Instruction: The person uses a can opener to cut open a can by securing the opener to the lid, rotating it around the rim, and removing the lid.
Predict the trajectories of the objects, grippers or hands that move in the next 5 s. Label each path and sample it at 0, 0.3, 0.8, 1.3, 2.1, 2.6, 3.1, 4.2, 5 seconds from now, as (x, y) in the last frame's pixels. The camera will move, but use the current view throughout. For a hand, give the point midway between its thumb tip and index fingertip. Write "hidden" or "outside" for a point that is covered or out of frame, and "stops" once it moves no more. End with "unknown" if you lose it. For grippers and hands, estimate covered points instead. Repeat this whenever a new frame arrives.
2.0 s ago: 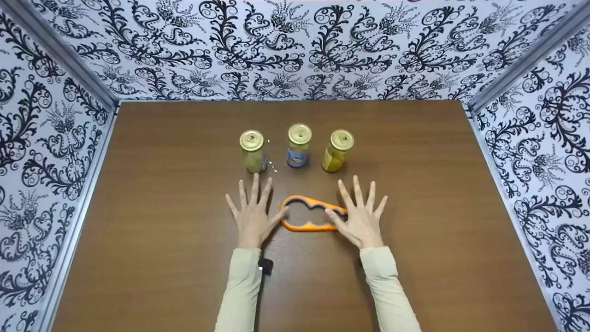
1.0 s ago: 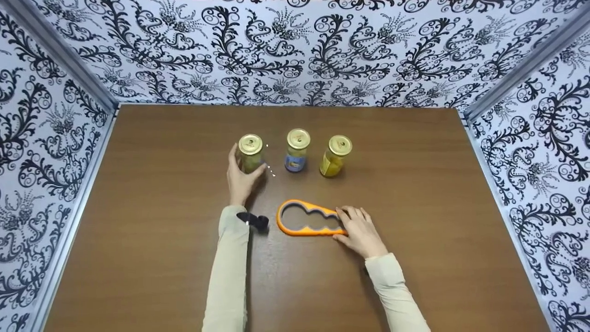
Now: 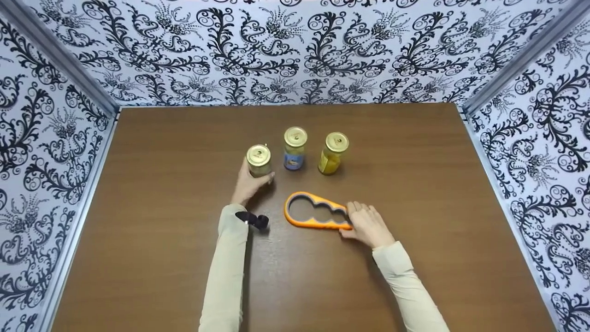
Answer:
orange jar opener: (318, 212) (323, 208) (336, 194) (335, 180) (302, 184) (300, 188) (300, 189) (304, 198) (324, 180)
glass jar with pale contents and blue label: (260, 165) (264, 173) (270, 181) (277, 187) (301, 197) (301, 198) (300, 199) hidden (293, 209)
gold metal jar lid: (258, 155) (263, 163) (269, 171) (277, 179) (303, 187) (304, 187) (302, 189) (305, 197) (325, 180)
left hand: (266, 166) (271, 175) (279, 184) (286, 191) (306, 201) stops
right hand: (346, 223) (352, 220) (363, 209) (363, 198) (335, 195) (332, 196) (341, 198) (343, 192) (361, 186)

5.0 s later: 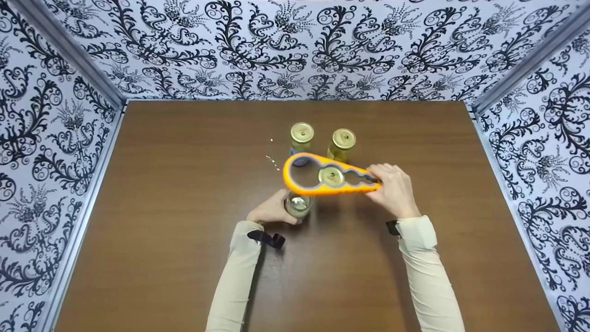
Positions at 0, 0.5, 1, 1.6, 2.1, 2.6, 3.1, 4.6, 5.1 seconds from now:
orange jar opener: (330, 176) (349, 176) (351, 183) (348, 189) (349, 191) (349, 194) (345, 194) (315, 200) (309, 200)
glass jar with pale contents and blue label: (298, 205) (283, 190) (271, 177) (265, 160) (260, 148) stops
gold metal jar lid: (331, 176) (350, 176) (352, 184) (348, 190) (349, 192) (349, 194) (345, 195) (315, 200) (309, 201)
left hand: (305, 212) (292, 196) (279, 184) (273, 168) (268, 154) (259, 143) (246, 151) (300, 199) (300, 197)
right hand: (367, 184) (383, 192) (386, 199) (381, 202) (383, 205) (381, 207) (378, 208) (349, 212) (342, 211)

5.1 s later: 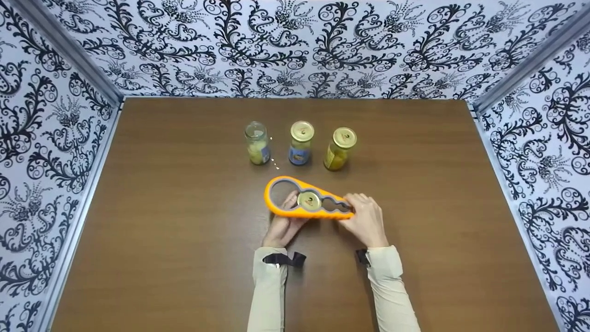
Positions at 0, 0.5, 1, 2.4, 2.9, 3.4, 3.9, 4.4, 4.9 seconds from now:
orange jar opener: (309, 200) (307, 202) (307, 202) (328, 194) (331, 195) (336, 194) (337, 194) (334, 195) (341, 194)
gold metal jar lid: (309, 201) (307, 202) (306, 203) (293, 193) (279, 184) (266, 178) (262, 178) (264, 180) hidden
left hand: (300, 197) (306, 200) (302, 201) (298, 196) (286, 185) (271, 179) (264, 180) (265, 184) (270, 181)
right hand: (342, 211) (340, 211) (341, 211) (360, 208) (363, 211) (367, 211) (368, 211) (366, 212) (371, 211)

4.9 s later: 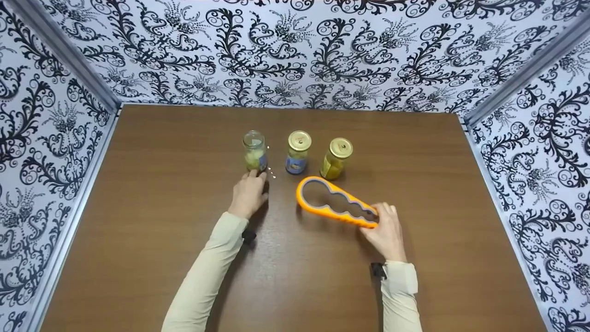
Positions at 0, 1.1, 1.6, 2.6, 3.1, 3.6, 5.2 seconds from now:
orange jar opener: (336, 203) (367, 199) (366, 201) (365, 201) (366, 196) (355, 185) (313, 180)
glass jar with blue label: (298, 156) (297, 155) (298, 153) (298, 161) (298, 166) (303, 174) (310, 193)
gold metal jar lid: (300, 140) (299, 141) (299, 140) (300, 149) (300, 154) (305, 163) (313, 179)
left hand: (267, 189) (296, 160) (301, 159) (302, 165) (303, 169) (308, 177) (313, 196)
right hand: (367, 221) (395, 222) (395, 224) (394, 224) (394, 219) (386, 205) (350, 194)

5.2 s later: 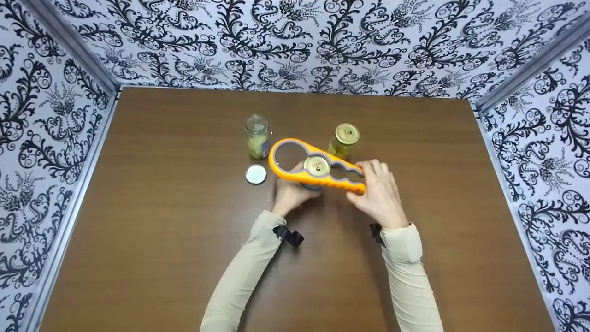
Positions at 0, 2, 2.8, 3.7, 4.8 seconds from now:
orange jar opener: (317, 167) (329, 173) (353, 159) (353, 167) (355, 167)
glass jar with blue label: (313, 180) (310, 186) (299, 161) (301, 148) (301, 134)
gold metal jar lid: (317, 166) (329, 173) (353, 159) (353, 167) (355, 167)
left hand: (317, 183) (317, 194) (304, 166) (305, 156) (303, 141)
right hand: (356, 182) (369, 170) (386, 180) (383, 190) (385, 192)

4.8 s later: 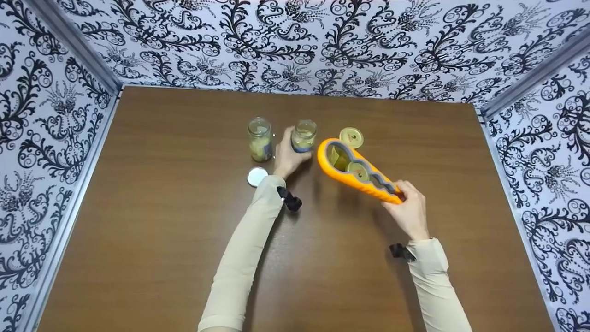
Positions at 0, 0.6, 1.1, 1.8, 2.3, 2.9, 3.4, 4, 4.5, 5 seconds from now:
orange jar opener: (359, 172) (355, 174) (354, 175) (346, 177) (335, 187) (317, 192) (316, 189) (319, 187) (329, 188) (339, 186)
gold metal jar lid: (359, 172) (355, 174) (354, 175) (346, 177) (335, 187) (317, 193) (316, 190) (315, 187) (308, 183) hidden
left hand: (306, 144) (303, 142) (297, 157) (308, 189) (312, 189) (310, 187) (315, 186) (310, 187) (306, 183) (306, 183)
right hand: (389, 198) (385, 202) (383, 202) (375, 202) (366, 206) (350, 208) (350, 207) (357, 207) (365, 209) (372, 209)

